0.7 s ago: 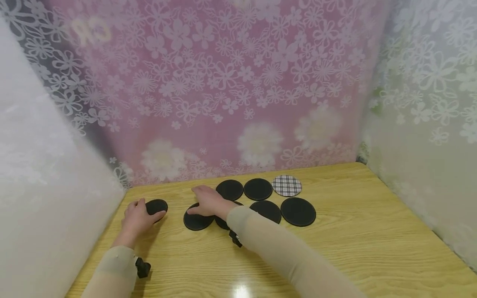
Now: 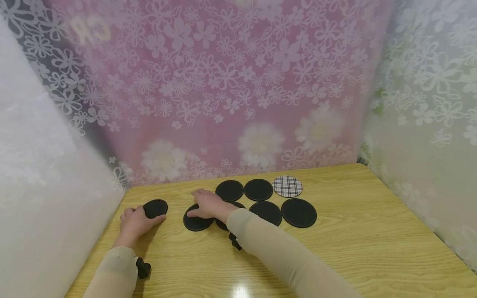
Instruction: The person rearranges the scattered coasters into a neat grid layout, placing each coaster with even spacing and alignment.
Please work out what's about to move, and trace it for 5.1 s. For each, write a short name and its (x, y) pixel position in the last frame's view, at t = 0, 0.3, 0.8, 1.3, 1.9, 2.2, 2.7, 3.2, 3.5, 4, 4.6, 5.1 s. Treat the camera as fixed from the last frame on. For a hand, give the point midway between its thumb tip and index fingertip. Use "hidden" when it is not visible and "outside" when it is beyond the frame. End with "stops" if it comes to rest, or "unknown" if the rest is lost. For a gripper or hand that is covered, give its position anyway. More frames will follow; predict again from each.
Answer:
round black coaster: (152, 212) (155, 212) (161, 213) (163, 215) (164, 214) (164, 215) (164, 210) (175, 199) (186, 192) (198, 189) stops
left hand: (159, 213) (160, 214) (163, 215) (163, 221) (163, 221) (164, 221) (163, 216) (174, 205) (184, 198) (196, 194) stops
right hand: (194, 203) (192, 204) (191, 206) (189, 211) (183, 215) (184, 216) (182, 209) (192, 199) (203, 194) (213, 192) (218, 193) (218, 190)

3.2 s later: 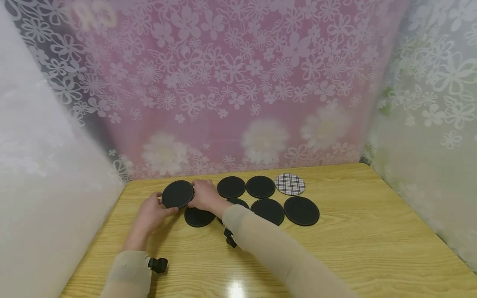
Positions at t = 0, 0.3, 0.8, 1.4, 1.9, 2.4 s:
round black coaster: (177, 195) (189, 188) (200, 185) stops
left hand: (175, 201) (186, 194) (199, 190) stops
right hand: (194, 195) (205, 190) (215, 188) (220, 189) stops

